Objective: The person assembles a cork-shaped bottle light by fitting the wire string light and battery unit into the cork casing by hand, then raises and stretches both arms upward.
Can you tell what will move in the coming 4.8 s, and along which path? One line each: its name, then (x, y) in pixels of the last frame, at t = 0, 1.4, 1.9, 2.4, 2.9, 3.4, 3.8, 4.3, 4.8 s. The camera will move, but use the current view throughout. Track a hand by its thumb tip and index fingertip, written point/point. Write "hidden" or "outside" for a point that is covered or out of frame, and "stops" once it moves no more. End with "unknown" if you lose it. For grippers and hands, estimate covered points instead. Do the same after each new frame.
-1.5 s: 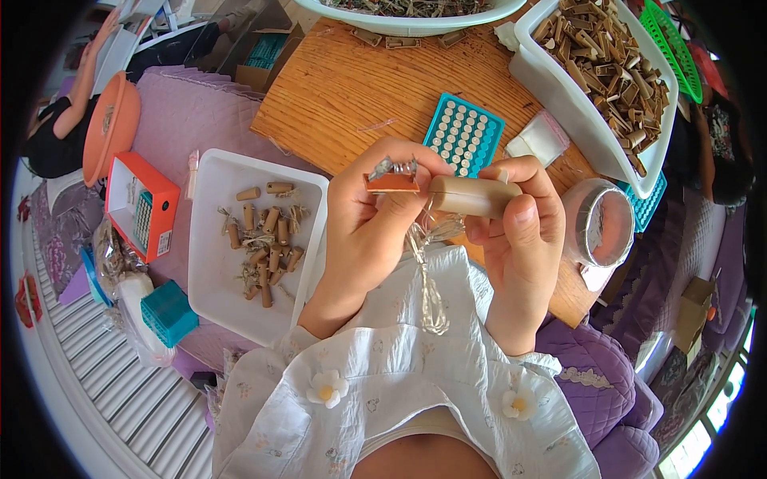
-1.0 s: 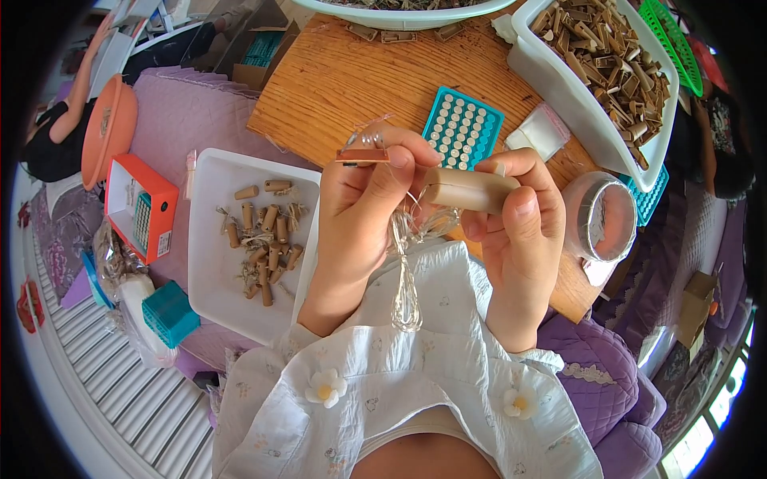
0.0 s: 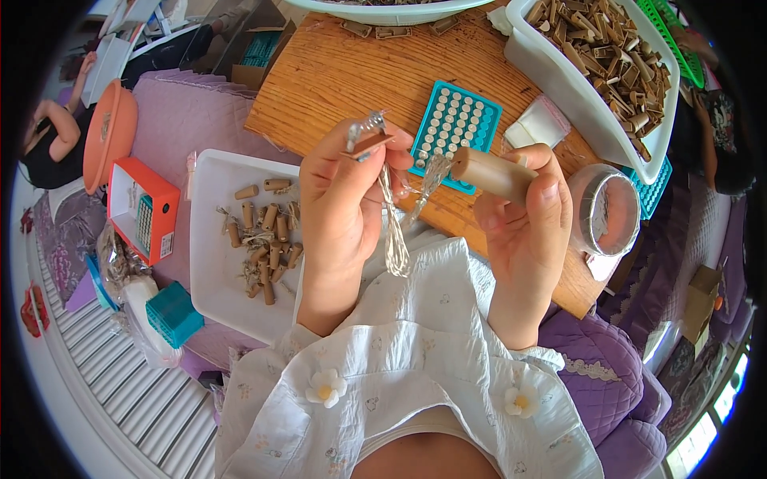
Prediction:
brown cork-shaped bottle light: (494, 175) (494, 166) (482, 166) (440, 145) (440, 142) (434, 159) (438, 169) (443, 198) (439, 203)
wire string light with circuit board: (383, 180) (442, 214) (449, 223) (446, 220) (443, 215) (460, 198) (457, 197) (449, 225) (447, 236)
left hand: (365, 145)/(390, 133) (459, 202)/(438, 168) (460, 201)/(439, 157) (450, 194)/(415, 150) (442, 191)/(406, 144) (396, 147)/(414, 145) (398, 168)/(417, 163) (426, 185)/(436, 172) (421, 199)/(428, 182)
right hand: (545, 182)/(515, 168) (518, 197)/(522, 166) (524, 191)/(517, 190) (459, 203)/(465, 159) (467, 212)/(471, 161) (558, 189)/(519, 184) (557, 185)/(520, 185) (522, 227)/(498, 202) (495, 233)/(496, 215)

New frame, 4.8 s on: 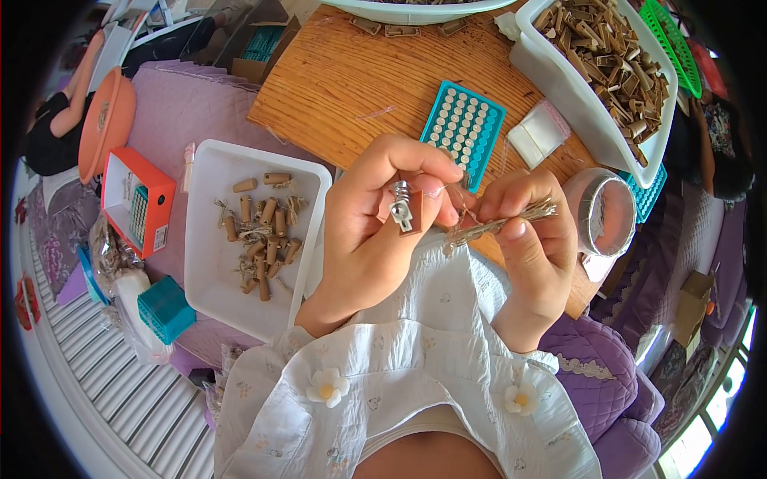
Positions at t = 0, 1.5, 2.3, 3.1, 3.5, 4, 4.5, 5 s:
brown cork-shaped bottle light: (458, 195) (473, 147) (471, 151) (479, 151) (473, 154) (468, 155) (461, 140) (485, 129)
wire string light with circuit board: (465, 228) (486, 200) (491, 187) (500, 201) (500, 200) (518, 202) (522, 212) (495, 184)
left hand: (443, 189)/(449, 174) (465, 184)/(443, 142) (453, 167)/(448, 143) (460, 188)/(454, 152) (453, 181)/(445, 156) (447, 181)/(461, 160) (455, 179)/(463, 152) (465, 197)/(467, 189)
right hand: (509, 227)/(510, 209) (483, 193)/(520, 191) (505, 184)/(524, 175) (502, 186)/(527, 181) (496, 188)/(523, 182) (488, 183)/(517, 183) (478, 182)/(506, 188) (586, 254)/(559, 185)

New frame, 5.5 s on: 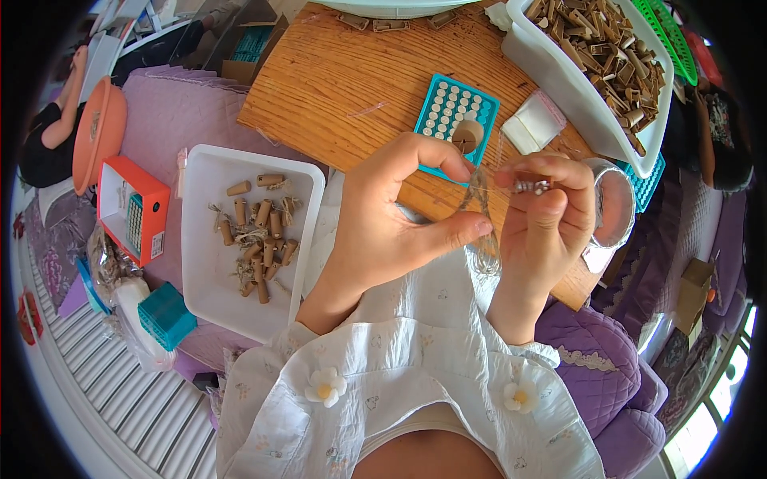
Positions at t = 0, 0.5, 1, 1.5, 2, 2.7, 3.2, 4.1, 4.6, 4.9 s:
brown cork-shaped bottle light: (467, 135) (468, 134) (454, 121) (477, 136) (483, 137) (490, 142) (490, 144) (460, 131) (494, 154) (610, 16)
wire string light with circuit board: (491, 210) (496, 210) (416, 173) (411, 187) (415, 190) (415, 193) (400, 201) (380, 195) (445, 119) hidden
left hand: (484, 221)/(460, 176) (480, 214)/(459, 177) (394, 150)/(427, 167) (361, 149)/(418, 170) (366, 157)/(425, 179) (373, 164)/(425, 186) (360, 179)/(406, 201) (342, 166)/(381, 190) (400, 75)/(435, 88) unknown
right hand: (552, 202)/(535, 166) (584, 207)/(561, 167) (559, 172)/(541, 159) (569, 186)/(543, 164) unknown

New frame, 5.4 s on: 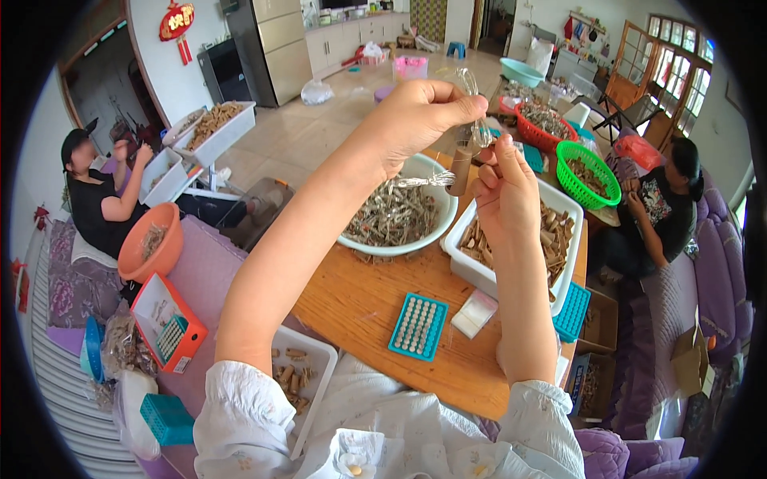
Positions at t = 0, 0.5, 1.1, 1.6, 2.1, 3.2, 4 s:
brown cork-shaped bottle light: (459, 171) (466, 135) (467, 67) (423, 36) hidden hidden hidden
wire string light with circuit board: (479, 123) (487, 80) (476, 30) (441, 1) (437, 28) (414, 34) (260, 30)
left hand: (488, 103)/(482, 118) (496, 57)/(487, 74) (484, 7)/(470, 20) outside (439, 7)/(421, 16) (411, 12)/(404, 17) (288, 10)/(282, 20)
right hand: (509, 138)/(497, 148) (510, 99)/(499, 106) (496, 46)/(488, 53) (463, 13)/(456, 20) (454, 35)/(445, 39) (427, 38)/(419, 44) (397, 81)/(401, 89)

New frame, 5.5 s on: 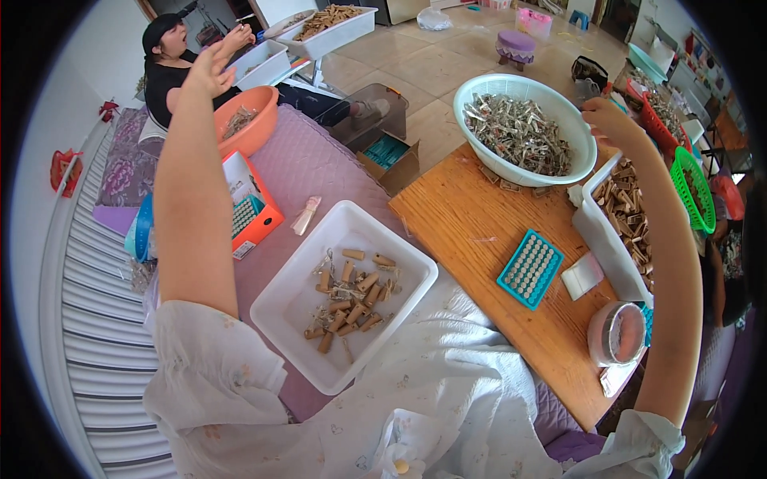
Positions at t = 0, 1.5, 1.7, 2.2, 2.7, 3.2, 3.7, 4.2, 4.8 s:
left hand: (229, 41)/(231, 53) (581, 114)/(582, 155) (576, 118)/(574, 155) (624, 138)/(618, 144) (644, 111)/(642, 138) (657, 100)/(654, 128) (665, 102)/(653, 113) (675, 120)/(672, 141) (716, 203)/(705, 204)
right hand: (584, 116)/(588, 109) (564, 109)/(544, 120) (570, 109)/(551, 114) (606, 113)/(589, 124) (621, 95)/(609, 107) (644, 78)/(638, 92) (662, 96)/(646, 91) (665, 107)/(656, 113) (724, 236)/(715, 226)

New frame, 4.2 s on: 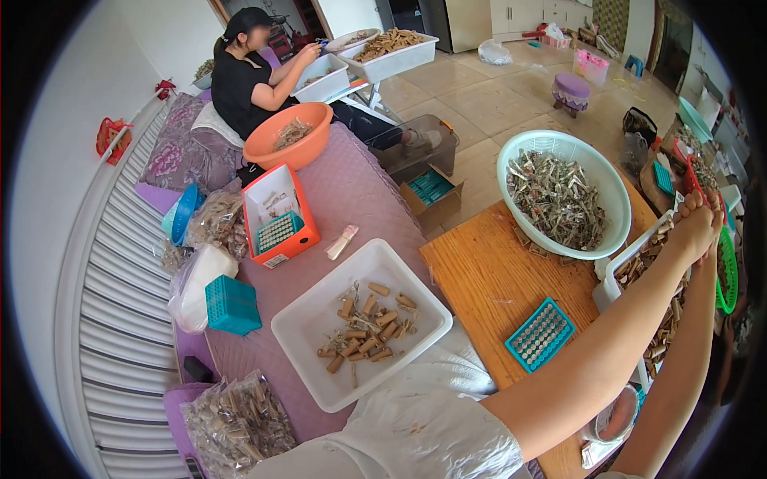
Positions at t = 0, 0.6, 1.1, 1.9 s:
left hand: (717, 215)/(709, 237) (734, 312)/(724, 309) unknown

